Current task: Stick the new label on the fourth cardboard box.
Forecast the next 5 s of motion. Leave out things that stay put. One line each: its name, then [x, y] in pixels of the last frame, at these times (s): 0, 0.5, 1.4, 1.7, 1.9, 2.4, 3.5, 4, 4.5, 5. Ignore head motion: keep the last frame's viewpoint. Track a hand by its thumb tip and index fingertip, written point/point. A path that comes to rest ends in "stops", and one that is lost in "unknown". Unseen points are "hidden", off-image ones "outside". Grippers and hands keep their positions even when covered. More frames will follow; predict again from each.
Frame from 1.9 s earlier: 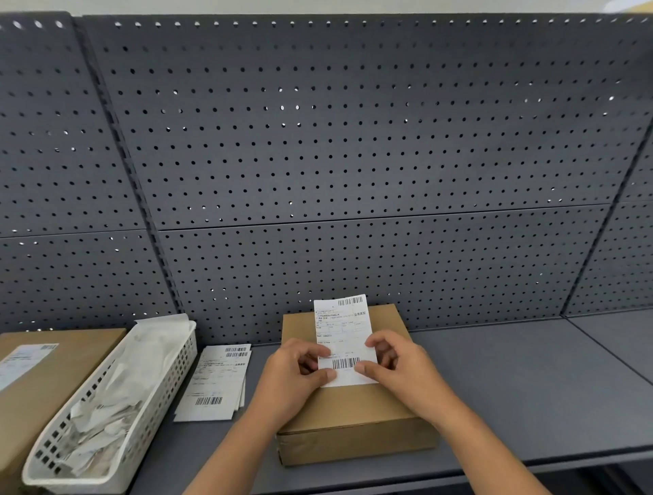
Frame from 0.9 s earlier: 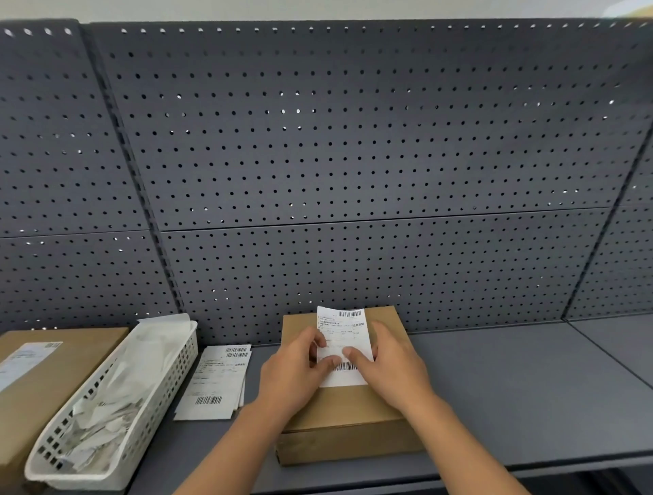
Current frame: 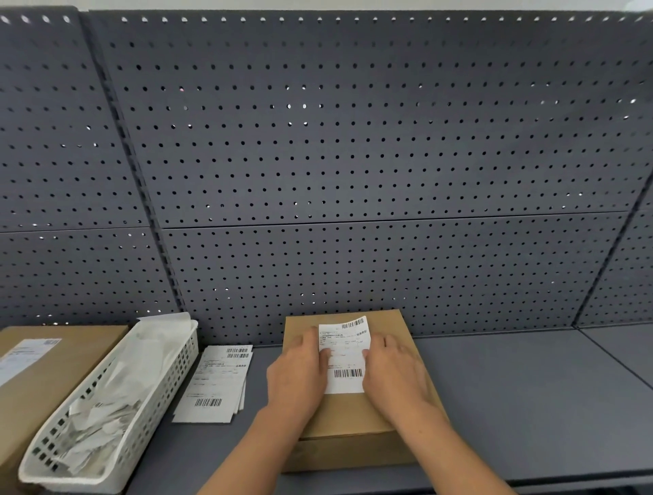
left hand: [325, 342]/[317, 328] [333, 334]/[315, 340] [332, 320]/[314, 326] [336, 317]/[309, 317] [330, 314]/[306, 316] [319, 309]/[307, 317] [322, 329]/[324, 321] [345, 353]/[345, 328] [344, 350]/[347, 329] [341, 364]/[350, 346]
right hand: [367, 346]/[372, 338] [346, 329]/[373, 328] [351, 318]/[370, 326] [347, 316]/[369, 328] [349, 315]/[370, 327] [365, 312]/[376, 310] [375, 327]/[358, 329] [361, 351]/[347, 328] [363, 346]/[346, 324] [371, 362]/[348, 355]

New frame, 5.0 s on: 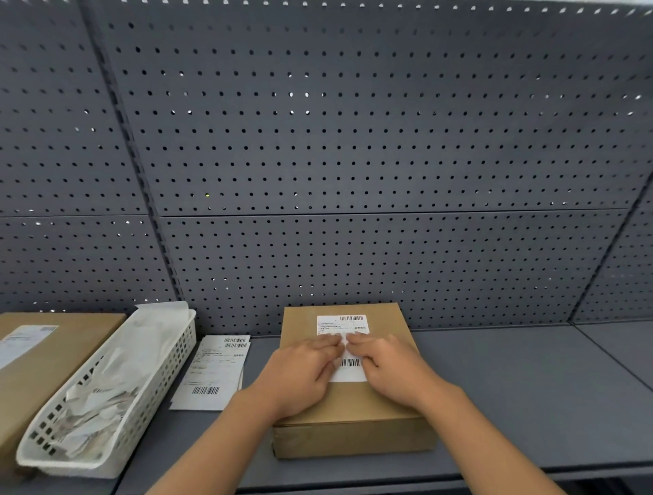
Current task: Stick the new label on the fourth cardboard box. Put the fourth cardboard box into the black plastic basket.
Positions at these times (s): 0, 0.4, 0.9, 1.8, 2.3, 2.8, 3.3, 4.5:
white shipping label: [345, 347] [345, 347] [347, 347] [345, 347] [347, 349] [347, 349] [357, 348] [551, 447]
cardboard box with whole label: [351, 380] [351, 380] [351, 380] [351, 380] [351, 380] [354, 380] [362, 378] [542, 486]
left hand: [339, 355]/[348, 337] [339, 358]/[348, 341] [330, 363]/[341, 346] [337, 374]/[348, 356] [312, 361]/[295, 328] [313, 360]/[284, 357] [313, 371]/[312, 361] [473, 417]/[475, 408]
right hand: [368, 353]/[346, 346] [366, 358]/[341, 340] [377, 375]/[344, 365] [377, 370]/[347, 366] [392, 357]/[374, 341] [404, 356]/[402, 360] [419, 367]/[408, 362] outside

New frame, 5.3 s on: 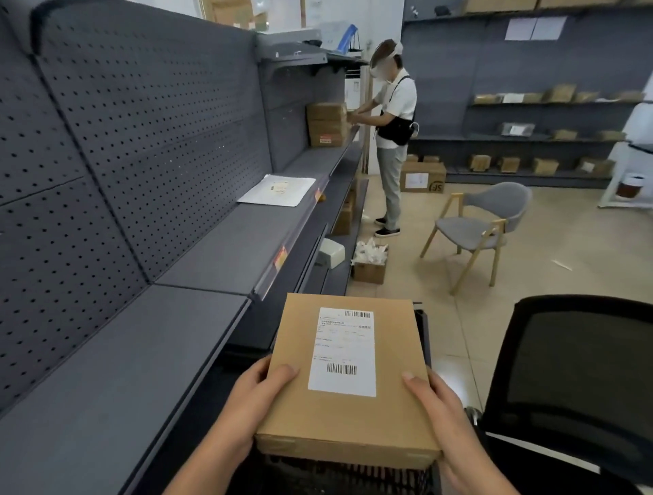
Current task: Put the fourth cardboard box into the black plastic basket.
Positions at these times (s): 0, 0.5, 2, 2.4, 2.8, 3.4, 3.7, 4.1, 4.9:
white shipping label: [344, 350] [371, 320] [365, 320] [364, 316] [364, 316] [364, 316] [364, 316] hidden hidden
cardboard box with whole label: [349, 379] [378, 332] [365, 320] [356, 317] [356, 317] [356, 317] [356, 317] hidden hidden
left hand: [297, 366]/[296, 359] [335, 332]/[334, 330] [338, 331]/[333, 321] [336, 314]/[333, 302] [304, 285]/[299, 267] [181, 313]/[163, 289] [94, 379]/[59, 354] outside unknown
right hand: [405, 375]/[400, 363] [415, 342]/[411, 337] [400, 335]/[410, 335] [398, 321]/[404, 302] [361, 288]/[363, 262] [254, 289]/[250, 265] [193, 324]/[184, 298] [77, 400]/[57, 369] outside

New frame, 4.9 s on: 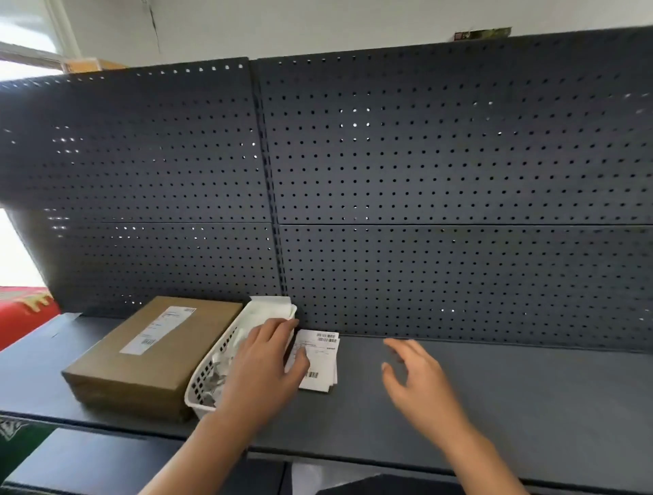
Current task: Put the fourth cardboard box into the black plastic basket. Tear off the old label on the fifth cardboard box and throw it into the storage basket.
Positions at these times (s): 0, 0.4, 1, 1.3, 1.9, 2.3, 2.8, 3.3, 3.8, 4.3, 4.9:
cardboard box with torn label: [155, 352] [155, 352] [155, 352] [145, 352] [140, 344] [139, 336] [151, 304] [249, 297] [360, 322] [428, 358] [433, 374]
torn old label: [158, 330] [158, 330] [158, 330] [154, 329] [141, 322] [135, 319] [143, 287] [238, 277] [345, 301] [413, 334] [421, 348]
left hand: [302, 349]/[296, 323] [197, 339]/[195, 314] [114, 332]/[112, 321] [113, 334]/[107, 330] [101, 324]/[104, 343] [98, 327]/[101, 342] [97, 300]/[108, 315] [193, 292]/[198, 294] [306, 317]/[302, 314] [378, 349]/[371, 346] [391, 358]/[376, 362]
right hand: [385, 361]/[384, 336] [273, 338]/[271, 318] [182, 333]/[192, 315] [173, 339]/[188, 329] [145, 343]/[190, 314] [147, 330]/[192, 309] [172, 300]/[213, 274] [287, 303]/[307, 276] [411, 332]/[425, 305] [484, 369]/[490, 346] [487, 381]/[489, 364]

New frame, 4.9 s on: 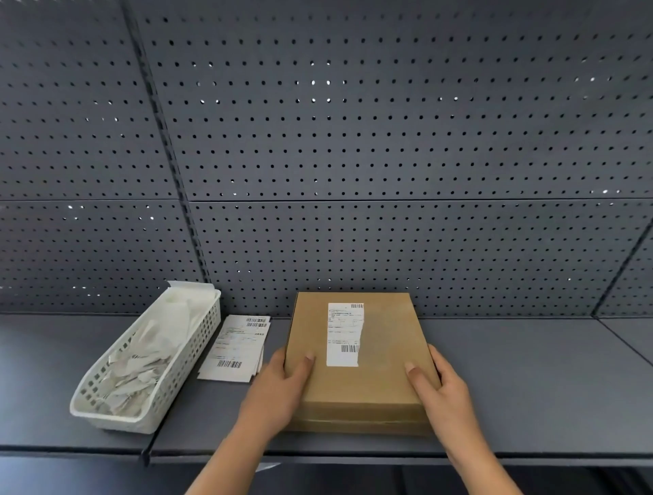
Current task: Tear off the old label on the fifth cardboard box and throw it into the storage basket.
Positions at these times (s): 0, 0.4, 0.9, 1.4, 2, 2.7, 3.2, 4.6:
left hand: [311, 347]/[302, 350] [315, 357]/[316, 335] [348, 352]/[348, 344] [355, 355]/[349, 347] [348, 346]/[340, 350] [353, 349]/[338, 356] [350, 353]/[333, 364] [345, 349]/[338, 358]
right hand: [408, 364]/[411, 347] [404, 366]/[408, 342] [369, 348]/[360, 340] stops

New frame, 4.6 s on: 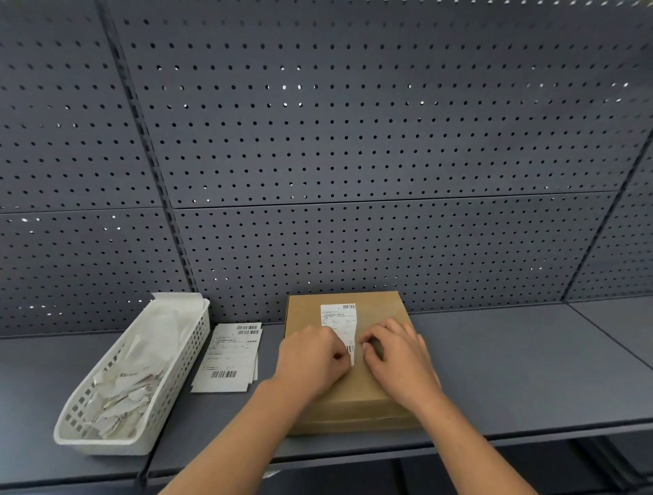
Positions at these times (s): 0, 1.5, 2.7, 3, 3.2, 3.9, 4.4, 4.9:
left hand: [343, 348]/[337, 358] [344, 358]/[342, 337] [350, 335]/[337, 337] [344, 359]/[332, 357] [341, 358]/[333, 361] [332, 329]/[327, 334] [314, 338]/[314, 311] [315, 338]/[314, 311]
right hand: [365, 343]/[360, 341] [366, 342]/[360, 341] [375, 342]/[360, 340] [375, 343]/[360, 339] [376, 342]/[360, 338] [337, 356]/[340, 345] [338, 340]/[348, 348] [347, 326]/[355, 335]

